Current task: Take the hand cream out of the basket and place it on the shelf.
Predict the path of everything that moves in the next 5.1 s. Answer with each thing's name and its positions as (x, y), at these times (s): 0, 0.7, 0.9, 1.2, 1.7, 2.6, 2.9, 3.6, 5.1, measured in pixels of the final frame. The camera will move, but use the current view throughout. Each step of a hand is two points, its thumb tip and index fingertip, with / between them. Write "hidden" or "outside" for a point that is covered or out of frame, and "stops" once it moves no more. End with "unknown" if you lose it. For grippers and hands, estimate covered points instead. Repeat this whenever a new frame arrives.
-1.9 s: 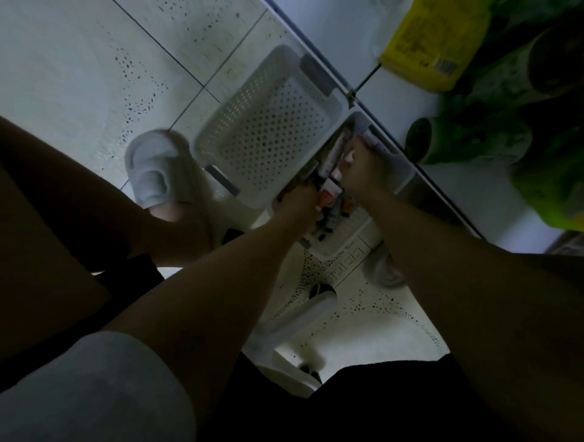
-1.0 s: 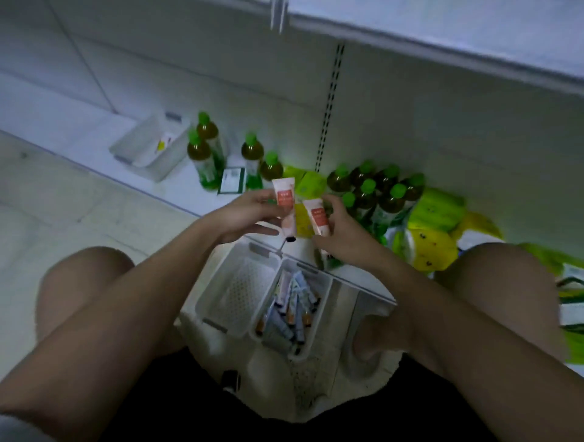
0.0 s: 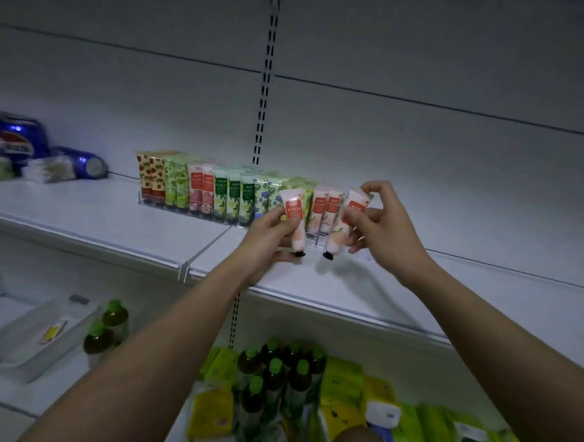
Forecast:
pink peach hand cream tube: (295, 221) (291, 221) (290, 222) (297, 227) (305, 207) (323, 214) stops
pink peach hand cream tube: (346, 223) (332, 205) (329, 215) stops
left hand: (297, 219)/(305, 211) (296, 219)/(301, 212) (296, 220)/(301, 212) (301, 226)/(302, 220) (303, 209)/(300, 201) (313, 218)/(305, 196) (311, 225)/(300, 211) outside outside
right hand: (349, 208)/(357, 193) (345, 181)/(338, 186) (340, 193)/(333, 194) (336, 190)/(338, 188) (306, 262)/(308, 248) (309, 262)/(310, 251) (309, 255)/(308, 249) outside outside

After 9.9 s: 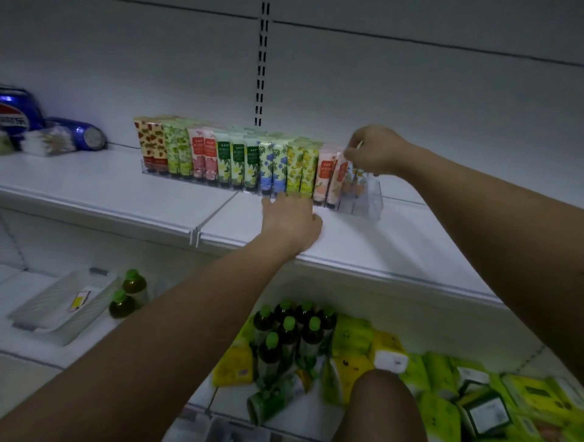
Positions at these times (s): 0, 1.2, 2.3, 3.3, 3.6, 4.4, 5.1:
blue and orange hand cream tube: hidden hidden (207, 440) (299, 190) (363, 164) (351, 170) (356, 167)
blue and orange hand cream tube: hidden hidden (229, 438) (354, 240) (408, 186) (410, 153) (397, 160)
left hand: (315, 212)/(307, 211) outside outside/(197, 441) (312, 186)/(308, 169) (369, 141)/(367, 137) (356, 148)/(361, 143) (348, 206)/(346, 204)
right hand: (350, 151)/(350, 157) outside (223, 433)/(224, 429) (331, 202)/(326, 207) (386, 162)/(387, 162) (404, 134)/(403, 138) (393, 139)/(391, 143)

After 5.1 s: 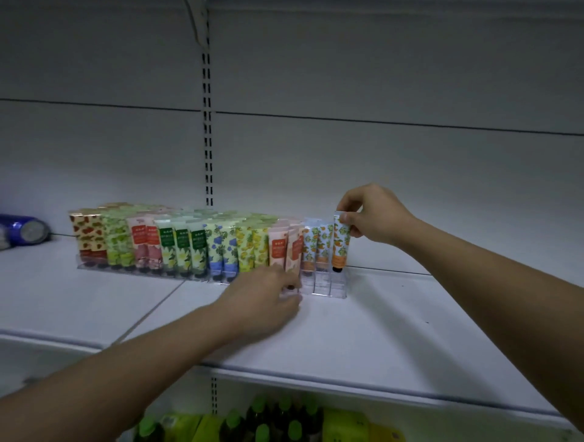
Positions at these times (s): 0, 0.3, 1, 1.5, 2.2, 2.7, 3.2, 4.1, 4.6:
blue and orange hand cream tube: (341, 242) (325, 232) (323, 248) stops
left hand: (301, 292)/(302, 287) (293, 307)/(291, 293) (285, 303)/(283, 292) (208, 304)/(199, 290) outside unknown
right hand: (342, 213)/(340, 217) (332, 207)/(328, 209) (328, 226)/(326, 227) (216, 293)/(229, 295) outside unknown

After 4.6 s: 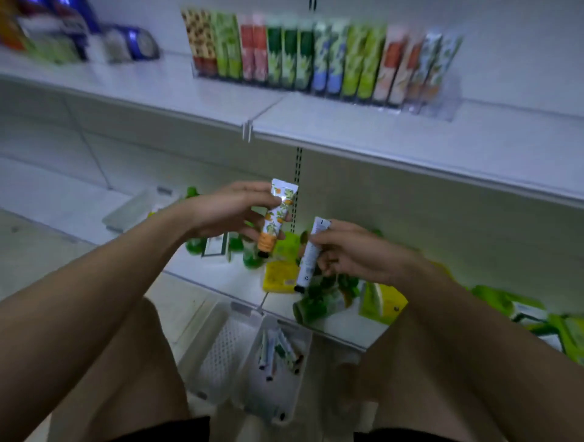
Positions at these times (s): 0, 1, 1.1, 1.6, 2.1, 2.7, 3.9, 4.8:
blue and orange hand cream tube: (276, 217) (435, 5) (444, 14) (429, 61) (423, 72) (423, 72) (423, 72) hidden
blue and orange hand cream tube: (311, 254) (501, 29) (503, 25) (497, 26) (487, 27) (454, 44) (445, 66) (445, 66)
left hand: (280, 205)/(290, 206) outside outside (437, 26)/(443, 18) (455, 16)/(460, 9) (411, 120)/(400, 115) (396, 99)/(387, 89) (245, 307)/(245, 313)
right hand: (307, 239)/(310, 239) (506, 1)/(497, 6) outside/(501, 1) outside/(507, 0) outside (472, 16)/(462, 22) (400, 2)/(402, 17) (276, 306)/(281, 313)

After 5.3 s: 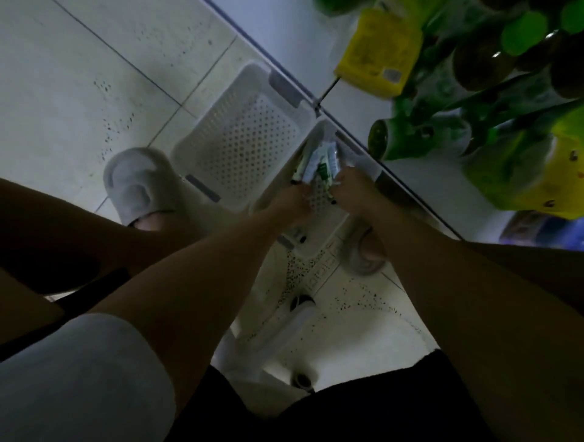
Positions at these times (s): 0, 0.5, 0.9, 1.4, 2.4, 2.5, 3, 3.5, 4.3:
blue and orange hand cream tube: hidden hidden (307, 175) (522, 5) hidden hidden hidden hidden hidden
blue and orange hand cream tube: hidden hidden (344, 169) outside hidden hidden hidden hidden hidden
right hand: (333, 187)/(336, 189) (334, 183)/(327, 177) (351, 181)/(347, 176) outside unknown

